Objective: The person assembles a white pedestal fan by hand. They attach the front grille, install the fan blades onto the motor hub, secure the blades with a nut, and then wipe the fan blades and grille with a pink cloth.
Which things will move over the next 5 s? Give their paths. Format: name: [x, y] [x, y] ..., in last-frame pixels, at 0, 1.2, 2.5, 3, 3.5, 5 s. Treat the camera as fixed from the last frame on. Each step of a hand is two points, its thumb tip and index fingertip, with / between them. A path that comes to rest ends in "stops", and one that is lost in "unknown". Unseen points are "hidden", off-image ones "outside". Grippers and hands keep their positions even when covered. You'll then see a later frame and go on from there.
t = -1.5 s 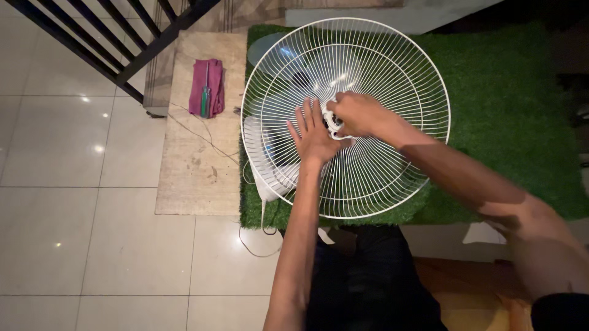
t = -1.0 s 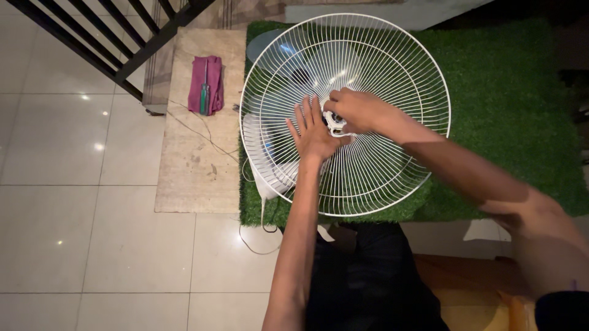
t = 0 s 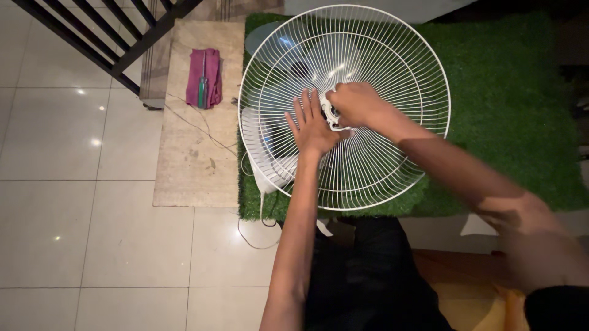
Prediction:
left hand: [356, 135]/[311, 91] [356, 133]/[312, 89] [355, 134]/[311, 91] [354, 133]/[312, 91] [355, 133]/[313, 90] [344, 135]/[312, 86]
right hand: [344, 121]/[334, 101] [338, 120]/[337, 101] [337, 124]/[338, 100] [329, 113]/[337, 103] [350, 127]/[325, 109] [336, 122]/[338, 99]

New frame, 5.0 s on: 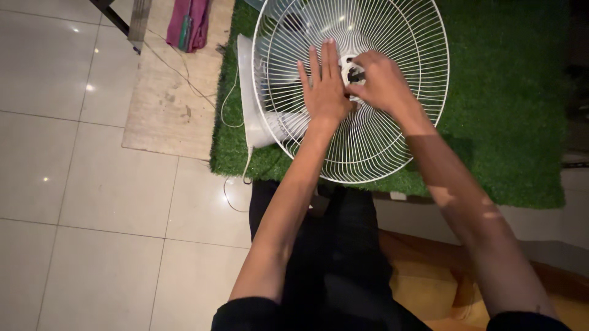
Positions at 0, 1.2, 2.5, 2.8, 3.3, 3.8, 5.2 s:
right hand: [349, 90]/[356, 63] [348, 87]/[360, 60] [346, 85]/[366, 70] [356, 98]/[350, 61] [356, 99]/[352, 65] [350, 90]/[355, 61] [345, 82]/[368, 70]

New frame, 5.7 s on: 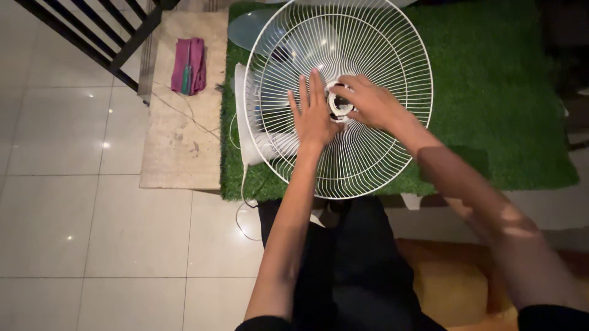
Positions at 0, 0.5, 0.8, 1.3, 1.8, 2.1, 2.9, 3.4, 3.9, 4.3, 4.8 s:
left hand: [343, 129]/[316, 72] [346, 128]/[315, 74] [344, 128]/[313, 72] [342, 127]/[312, 74] [339, 122]/[311, 73] [331, 119]/[308, 72] [325, 115]/[307, 72] [343, 126]/[307, 71] [345, 127]/[304, 72] stops
right hand: [351, 117]/[333, 90] [349, 111]/[329, 97] [349, 114]/[328, 95] [343, 116]/[330, 82] [338, 117]/[345, 72] [335, 116]/[349, 75] [328, 111]/[344, 84] [340, 116]/[331, 75] [344, 116]/[331, 73] [339, 117]/[336, 76] [336, 113]/[343, 73]

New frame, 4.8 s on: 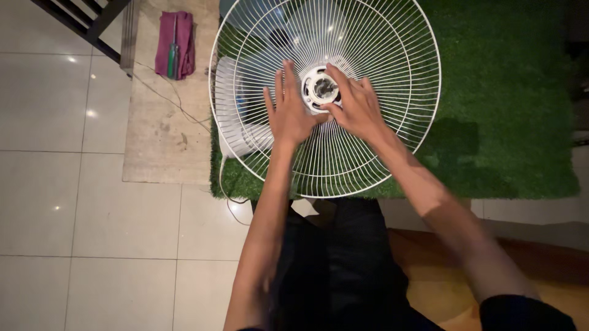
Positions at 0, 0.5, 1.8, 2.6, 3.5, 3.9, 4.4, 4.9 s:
left hand: [332, 122]/[285, 64] [329, 121]/[283, 63] [334, 125]/[290, 63] [333, 127]/[296, 61] [336, 125]/[281, 76] [334, 122]/[288, 76] [284, 116]/[273, 88] [228, 145]/[237, 141]
right hand: [323, 108]/[331, 65] [324, 109]/[332, 70] [338, 109]/[311, 67] [334, 116]/[329, 65] [401, 74]/[414, 45] [424, 79]/[440, 41] [433, 73]/[448, 40] [435, 70]/[452, 35]

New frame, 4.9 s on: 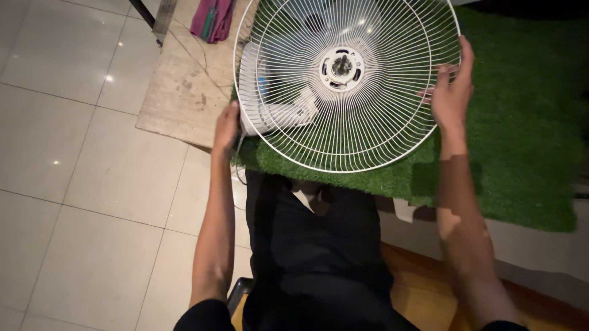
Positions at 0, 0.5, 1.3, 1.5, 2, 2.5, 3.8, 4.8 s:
white fan with round wire grille: [345, 66] [346, 64] [348, 59] [343, 58] [344, 51] [358, 23] outside outside
translucent blue three-blade propeller: [315, 22] [315, 22] [315, 22] [315, 22] [315, 22] [315, 22] outside outside
left hand: [234, 104]/[243, 105] [243, 98]/[260, 118] [226, 86]/[225, 80] [234, 76]/[224, 62] [249, 62]/[232, 40] outside outside outside
right hand: [444, 68]/[465, 36] [446, 66]/[467, 35] [446, 61]/[473, 30] [450, 58]/[480, 29] [455, 50]/[486, 18] outside outside [396, 2]/[396, 6]

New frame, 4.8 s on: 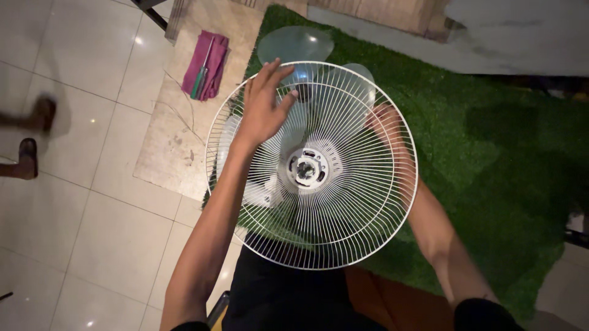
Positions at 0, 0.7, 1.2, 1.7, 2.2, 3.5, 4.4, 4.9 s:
white fan with round wire grille: [310, 166] [311, 170] [307, 172] [300, 167] [290, 166] stops
translucent blue three-blade propeller: [303, 94] [315, 96] [350, 102] [387, 148] [400, 176] [405, 190] [418, 185] [422, 191]
left hand: [294, 95]/[289, 67] [283, 92]/[287, 80] [282, 99]/[285, 84] [280, 105]/[277, 77] [271, 106]/[270, 80] [298, 167]/[309, 144] [435, 271]/[450, 254] [402, 228]/[402, 209]
right hand: [369, 114]/[368, 117] [379, 123]/[381, 126] [399, 149]/[395, 151] [416, 199]/[415, 198] [432, 231]/[431, 229] [403, 234]/[425, 237] [433, 219]/[450, 212] [422, 200]/[430, 183]

